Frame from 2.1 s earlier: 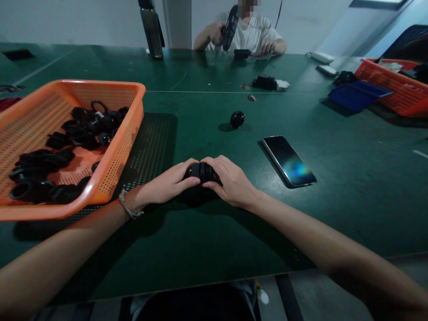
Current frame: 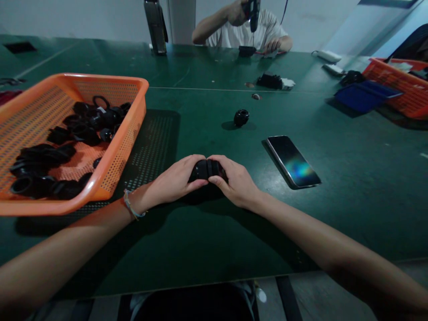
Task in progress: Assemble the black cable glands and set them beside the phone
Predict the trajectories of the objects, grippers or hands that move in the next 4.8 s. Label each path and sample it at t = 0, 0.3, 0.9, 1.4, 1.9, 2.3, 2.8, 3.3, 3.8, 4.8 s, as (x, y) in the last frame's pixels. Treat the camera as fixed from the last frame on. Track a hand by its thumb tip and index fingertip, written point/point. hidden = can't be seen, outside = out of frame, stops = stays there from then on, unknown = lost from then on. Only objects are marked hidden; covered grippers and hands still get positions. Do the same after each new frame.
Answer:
black cable gland: (207, 169) (208, 171) (200, 164) (201, 165) (201, 161) (198, 165) (201, 165) (201, 161) (200, 165) (197, 156)
left hand: (209, 182)/(207, 165) (208, 167)/(209, 165) (189, 150)/(198, 161) (195, 155)/(195, 159) (193, 146)/(200, 161) (189, 150)/(196, 162) (194, 154)/(194, 161) (193, 145)/(198, 163) (190, 150)/(197, 166) (190, 143)/(193, 149)
right hand: (206, 175)/(206, 165) (216, 160)/(211, 165) (208, 154)/(203, 161) (210, 152)/(207, 163) (211, 149)/(206, 158) (205, 154)/(203, 161) (209, 152)/(206, 164) (208, 149)/(205, 157) (207, 154)/(204, 161) (200, 143)/(198, 154)

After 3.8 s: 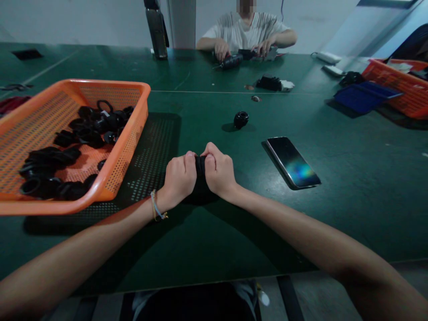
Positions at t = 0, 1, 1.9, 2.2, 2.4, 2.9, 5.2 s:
black cable gland: (201, 166) (198, 158) (253, 121) (257, 121) (253, 122) (246, 122) (253, 120)
left hand: (191, 152)/(198, 167) (191, 145)/(194, 151) (194, 151)/(197, 146) (198, 155)/(201, 150) (200, 157)/(202, 151) (204, 168)/(209, 162) (99, 131)/(78, 128)
right hand: (208, 155)/(205, 163) (200, 145)/(199, 156) (244, 124)/(252, 114) (252, 125)/(261, 112) (250, 127)/(257, 114) (241, 130)/(244, 112) (86, 165)/(106, 171)

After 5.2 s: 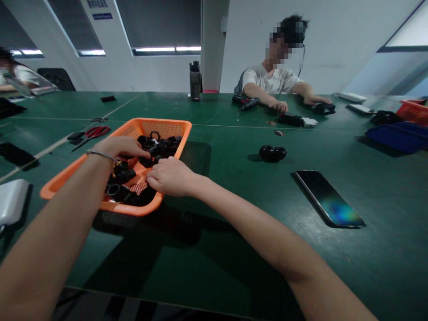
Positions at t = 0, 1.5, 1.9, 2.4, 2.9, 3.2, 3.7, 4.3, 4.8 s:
black domed gland cap nut: (145, 160) hidden (217, 188) (213, 187) (213, 189) (214, 191) (221, 194) stops
black threaded gland body: hidden (241, 190) (244, 191) (245, 191) (244, 190) (237, 191) (236, 195) stops
left hand: (152, 152)/(140, 149) (225, 183)/(230, 175) (221, 195)/(217, 168) (218, 193)/(219, 180) (221, 195)/(223, 181) (222, 197)/(222, 185) (227, 203)/(228, 187) (226, 204)/(230, 186) (226, 204)/(231, 188)
right hand: (147, 178)/(155, 185) (257, 180)/(250, 172) (251, 183)/(245, 173) (238, 195)/(239, 181) (244, 191)/(243, 186) (246, 193)/(242, 186) (239, 204)/(236, 193) stops

